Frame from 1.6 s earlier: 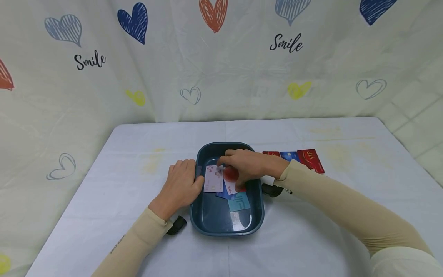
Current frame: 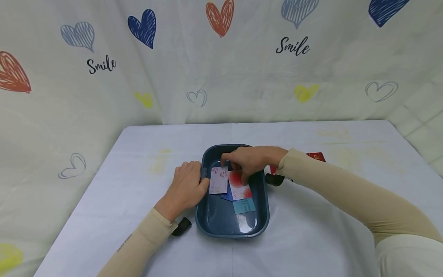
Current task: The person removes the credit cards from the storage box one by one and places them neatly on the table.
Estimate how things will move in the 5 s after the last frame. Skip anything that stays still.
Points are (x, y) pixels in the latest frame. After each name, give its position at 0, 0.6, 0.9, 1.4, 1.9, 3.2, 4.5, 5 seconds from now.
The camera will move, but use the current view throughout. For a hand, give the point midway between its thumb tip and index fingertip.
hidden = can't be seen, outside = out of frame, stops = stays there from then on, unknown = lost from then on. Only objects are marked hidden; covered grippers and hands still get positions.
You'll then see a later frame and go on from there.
white card with red circles: (239, 185) (235, 185) (236, 185) (235, 184) (235, 183) (234, 177) (239, 171) (248, 166)
right hand: (237, 176) (237, 175) (236, 175) (238, 173) (239, 172) (238, 167) (247, 158) (256, 153)

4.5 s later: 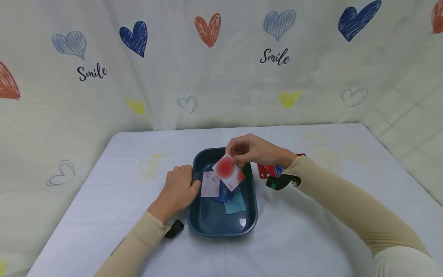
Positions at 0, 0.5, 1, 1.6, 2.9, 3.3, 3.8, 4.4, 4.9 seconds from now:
white card with red circles: (228, 172) (236, 166) (246, 160) (262, 158) (274, 172) (275, 177) (273, 182) (274, 190) (275, 193)
right hand: (235, 159) (243, 154) (256, 148) (273, 144) (288, 163) (288, 167) (286, 174) (285, 181) (285, 185)

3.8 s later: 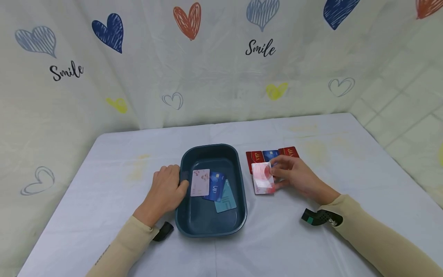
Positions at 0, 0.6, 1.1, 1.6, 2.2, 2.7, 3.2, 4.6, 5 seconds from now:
white card with red circles: (263, 178) (264, 186) (265, 188) stops
right hand: (275, 169) (275, 176) (275, 180) (276, 181) (280, 177) (279, 176) (279, 178) (247, 150) (230, 148)

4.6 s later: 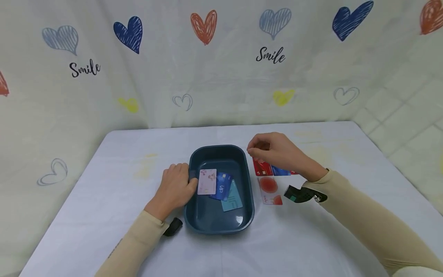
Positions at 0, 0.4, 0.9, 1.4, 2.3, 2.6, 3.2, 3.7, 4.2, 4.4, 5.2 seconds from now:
right hand: (255, 152) (239, 149) (225, 149) (216, 151) (209, 160) (209, 166) (211, 173) (212, 176) stops

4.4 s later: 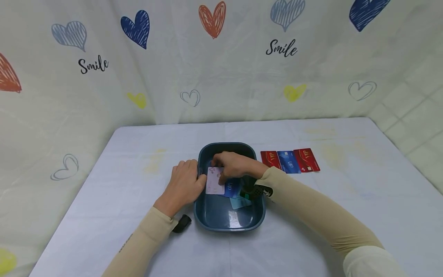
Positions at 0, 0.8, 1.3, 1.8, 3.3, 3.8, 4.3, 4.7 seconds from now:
pale pink floral card: (215, 181) (214, 182) (213, 181) (211, 183) (216, 174) (221, 173) (227, 173) (235, 170)
right hand: (220, 174) (218, 175) (217, 174) (215, 174) (222, 165) (226, 164) (233, 163) (242, 160)

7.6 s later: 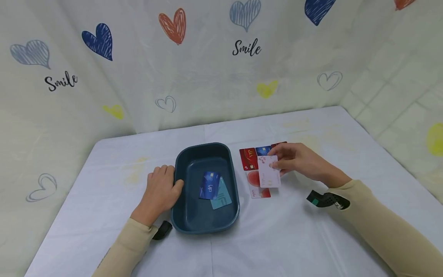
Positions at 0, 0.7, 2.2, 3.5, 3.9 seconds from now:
pale pink floral card: (269, 172) (273, 176) (277, 181) stops
right hand: (276, 161) (279, 166) (283, 171) (279, 162) (264, 155)

